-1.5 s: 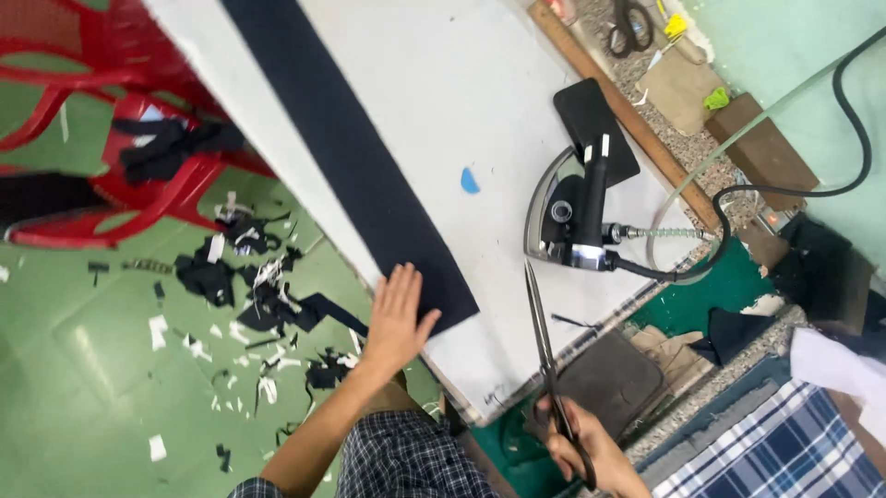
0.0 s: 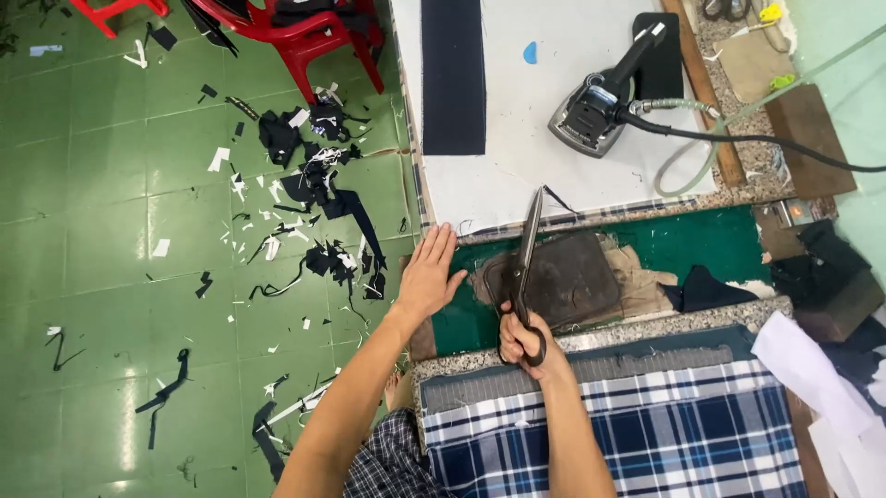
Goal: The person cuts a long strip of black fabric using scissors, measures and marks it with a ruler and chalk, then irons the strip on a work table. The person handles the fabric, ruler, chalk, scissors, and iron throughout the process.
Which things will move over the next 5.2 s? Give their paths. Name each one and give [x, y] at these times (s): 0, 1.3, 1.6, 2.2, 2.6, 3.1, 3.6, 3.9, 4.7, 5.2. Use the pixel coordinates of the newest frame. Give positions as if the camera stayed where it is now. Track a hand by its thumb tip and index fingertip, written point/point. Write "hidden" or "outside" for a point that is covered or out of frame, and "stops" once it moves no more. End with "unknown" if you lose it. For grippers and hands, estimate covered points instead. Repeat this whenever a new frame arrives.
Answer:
large tailor's scissors: [525, 277] [501, 294] [492, 256] [494, 223] [493, 222] [491, 186] [494, 190] [489, 158] [489, 126] [493, 133]
left hand: [466, 273]/[455, 234] [461, 186]/[460, 162] [465, 158]/[467, 132] [470, 147]/[477, 143] [470, 147]/[476, 143] [471, 145]/[475, 141] [473, 145]/[474, 140] [471, 142]/[473, 139] [467, 137]/[468, 135] [467, 138]/[467, 135]
right hand: [507, 311]/[501, 313] [499, 324]/[494, 326] [498, 270]/[475, 283] [487, 230]/[478, 259] [478, 226]/[480, 261] [477, 192]/[471, 222] [483, 199]/[477, 224] [475, 160]/[475, 193] [471, 127]/[474, 167] [477, 143]/[479, 177]

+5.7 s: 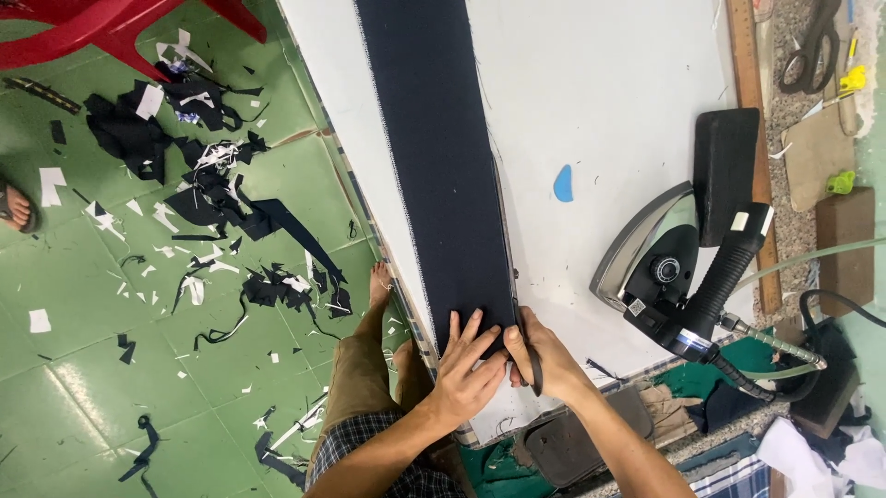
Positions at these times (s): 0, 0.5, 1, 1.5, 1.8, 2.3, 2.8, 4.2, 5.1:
long black fabric strip: [436, 169] [436, 169] [411, 48] [408, 43] [408, 44] [408, 37] [409, 32] outside outside
large tailor's scissors: [515, 284] [563, 357] [533, 322] [508, 231] [508, 225] [502, 167] [502, 150] [663, 18] [663, 18]
left hand: [505, 355]/[504, 354] [511, 288]/[483, 244] [474, 240]/[468, 237] [476, 249]/[469, 245] [477, 250]/[470, 248] [473, 248]/[468, 250] [469, 248]/[466, 249] [506, 197]/[515, 185] outside
right hand: [503, 332]/[499, 334] [566, 400]/[544, 396] [556, 356]/[523, 368] [518, 289]/[495, 295] [508, 284]/[495, 293] [503, 227]/[490, 243] [503, 204]/[493, 227] [555, 240]/[583, 238] [499, 362]/[535, 379]

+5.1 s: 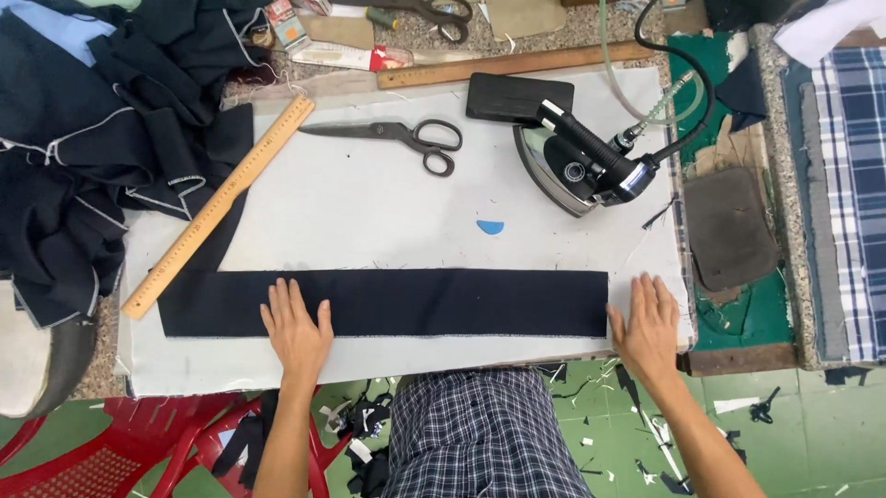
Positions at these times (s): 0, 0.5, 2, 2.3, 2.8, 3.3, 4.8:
steam iron: [581, 163] [581, 163] [392, 312] [289, 317] [279, 319] [337, 308] [544, 311]
light wooden ruler: [219, 206] [219, 206] [219, 206] [219, 206] [180, 213] [140, 161] [176, 166]
blue tailor's chalk: [490, 227] [490, 227] [490, 227] [490, 227] [490, 227] [490, 227] [358, 96]
left hand: [324, 301]/[293, 282] [296, 291]/[261, 269] [240, 347]/[217, 342] [142, 340]/[116, 340] [158, 294]/[151, 286] [112, 233]/[43, 209] [359, 104]/[360, 82]
right hand: [608, 305]/[633, 279] [591, 224]/[610, 195] [355, 330]/[372, 294] [246, 335]/[262, 308] [224, 344]/[251, 318] [281, 328]/[307, 308] [564, 273]/[579, 299]

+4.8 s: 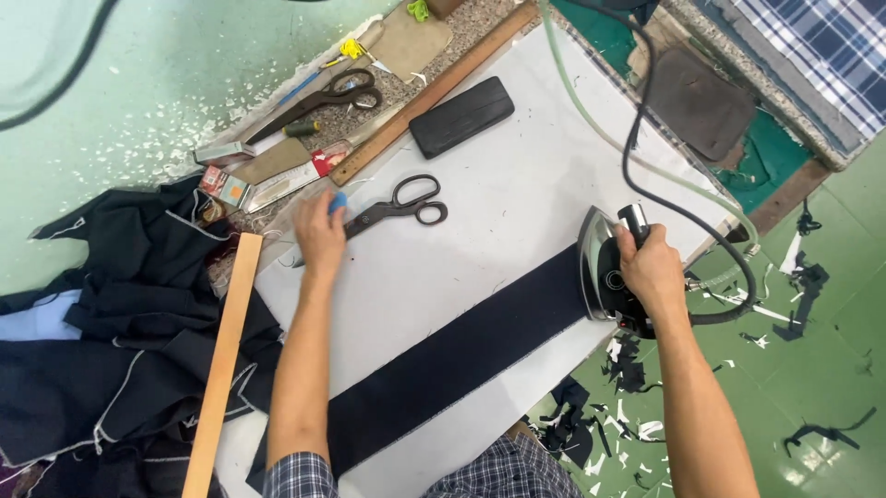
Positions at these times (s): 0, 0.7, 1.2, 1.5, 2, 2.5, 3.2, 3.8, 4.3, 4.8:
steam iron: [616, 270] [621, 282] [637, 256] [630, 282] [523, 367] [407, 439] [391, 429] [508, 385] [569, 340] [504, 387]
black rectangular block: [461, 116] [467, 111] [510, 188] [428, 269] [374, 279] stops
left hand: [342, 208]/[332, 190] [477, 146]/[464, 103] [509, 224]/[503, 181] [435, 296]/[421, 272] [415, 441]/[383, 436] [377, 478]/[341, 484] outside [425, 431]/[380, 431] [420, 439]/[380, 441] [293, 470]/[272, 495]
right hand: [619, 228]/[642, 240] [610, 254]/[636, 261] [623, 232]/[646, 230] [617, 295]/[617, 271] [507, 388]/[503, 356] [387, 459]/[391, 418] [364, 447]/[356, 409] [486, 403]/[488, 368] [552, 357]/[550, 328] [484, 406]/[482, 369]

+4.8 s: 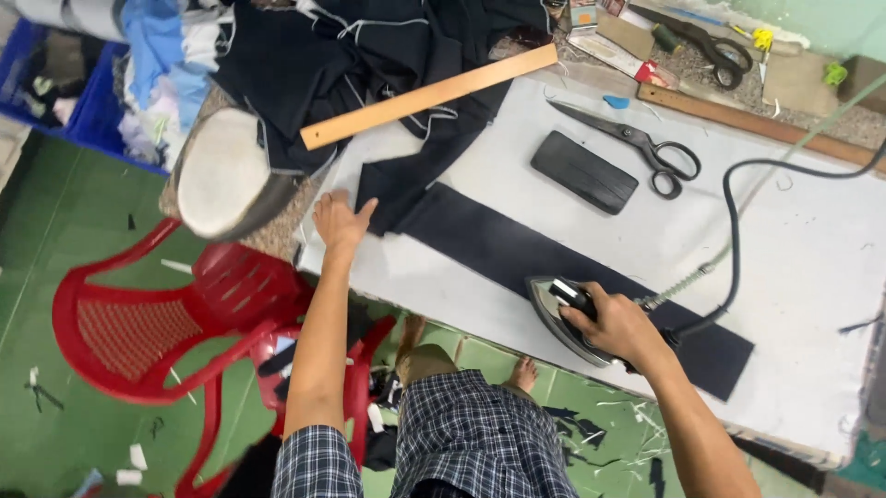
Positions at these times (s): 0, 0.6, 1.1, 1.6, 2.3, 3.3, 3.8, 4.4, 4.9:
long black fabric strip: [523, 259] [504, 232] [511, 251] [537, 268] [488, 246] [541, 262] stops
steam iron: [584, 321] [416, 223] [413, 217] [470, 237] [537, 266] [647, 323] [658, 318] [731, 352] [748, 361]
black rectangular block: [584, 172] [584, 172] [584, 172] [584, 172] [584, 172] [584, 172] [589, 173] [610, 310] [616, 311]
left hand: [373, 202]/[345, 196] [343, 170]/[336, 174] [344, 172]/[337, 175] [345, 171]/[337, 175] [344, 171]/[335, 174] [447, 195]/[433, 170] [577, 196]/[608, 171] [592, 326]/[626, 307] [604, 332]/[631, 305]
right hand: [562, 312]/[580, 297] [402, 200]/[431, 205] [402, 187]/[428, 201] [470, 198]/[489, 216] [544, 230]/[557, 251] [668, 287]/[673, 298] [676, 288]/[680, 308] [760, 334]/[764, 361] [783, 343]/[782, 367]

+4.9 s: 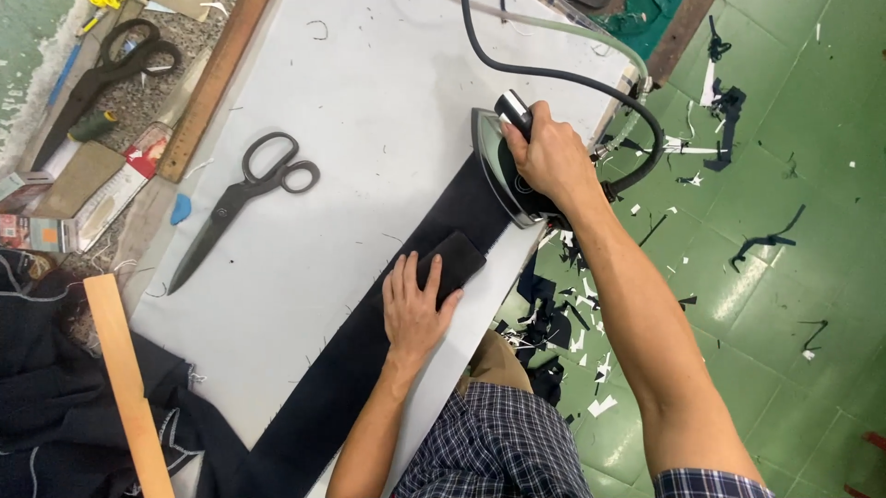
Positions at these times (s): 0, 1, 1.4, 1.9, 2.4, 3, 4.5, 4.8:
steam iron: [518, 166] [522, 162] [519, 154] [525, 133] [542, 144] [427, 332] [320, 451] [326, 455]
black rectangular block: [440, 273] [441, 270] [441, 270] [440, 270] [365, 311] outside outside outside
left hand: [461, 291]/[437, 258] [460, 288]/[437, 256] [458, 288]/[437, 257] [458, 287]/[436, 255] [395, 317]/[357, 307] [351, 489]/outside outside outside
right hand: [505, 131]/[531, 127] [507, 126]/[539, 125] [509, 117]/[540, 119] [512, 106]/[535, 95] [521, 143]/[525, 116] [410, 356]/[398, 323] [297, 493]/[273, 452] [306, 484]/[283, 457]

